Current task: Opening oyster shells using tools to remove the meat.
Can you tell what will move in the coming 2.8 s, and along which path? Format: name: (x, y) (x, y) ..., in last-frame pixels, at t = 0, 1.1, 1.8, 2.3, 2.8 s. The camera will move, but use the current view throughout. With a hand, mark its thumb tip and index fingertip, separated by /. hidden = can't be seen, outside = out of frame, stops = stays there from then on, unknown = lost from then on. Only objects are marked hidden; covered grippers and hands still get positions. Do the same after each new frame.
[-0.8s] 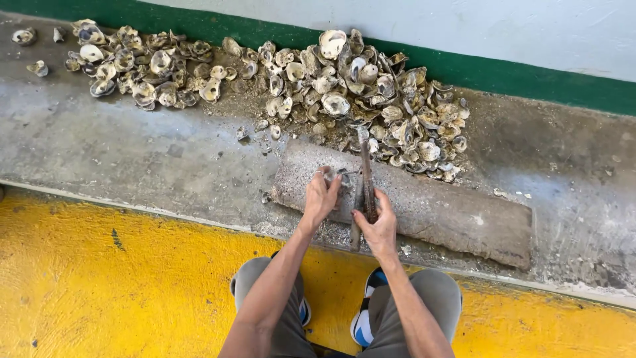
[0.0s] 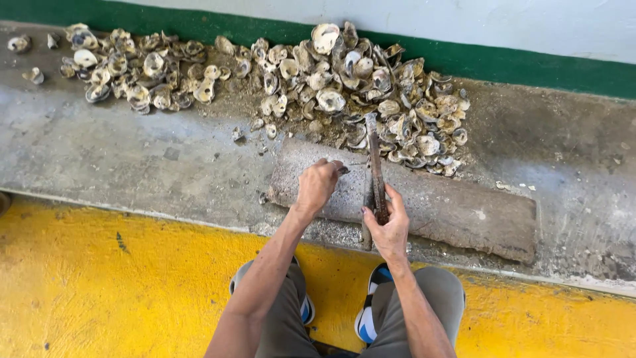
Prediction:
rusty metal hammer: (377, 169) (348, 179) (364, 167) (368, 155) (377, 148)
flat metal shucking blade: (367, 213) hidden (331, 192) (326, 185) (323, 186)
small grey oyster: (340, 170) (337, 179) (330, 181) stops
left hand: (332, 167)/(338, 161) (330, 174)/(328, 170) (325, 208)/(324, 190) (319, 199)/(322, 185) (316, 199)/(320, 185)
right hand: (365, 209)/(383, 185) (354, 213)/(361, 186) (375, 204)/(379, 178) (388, 198)/(387, 173) (395, 193)/(393, 171)

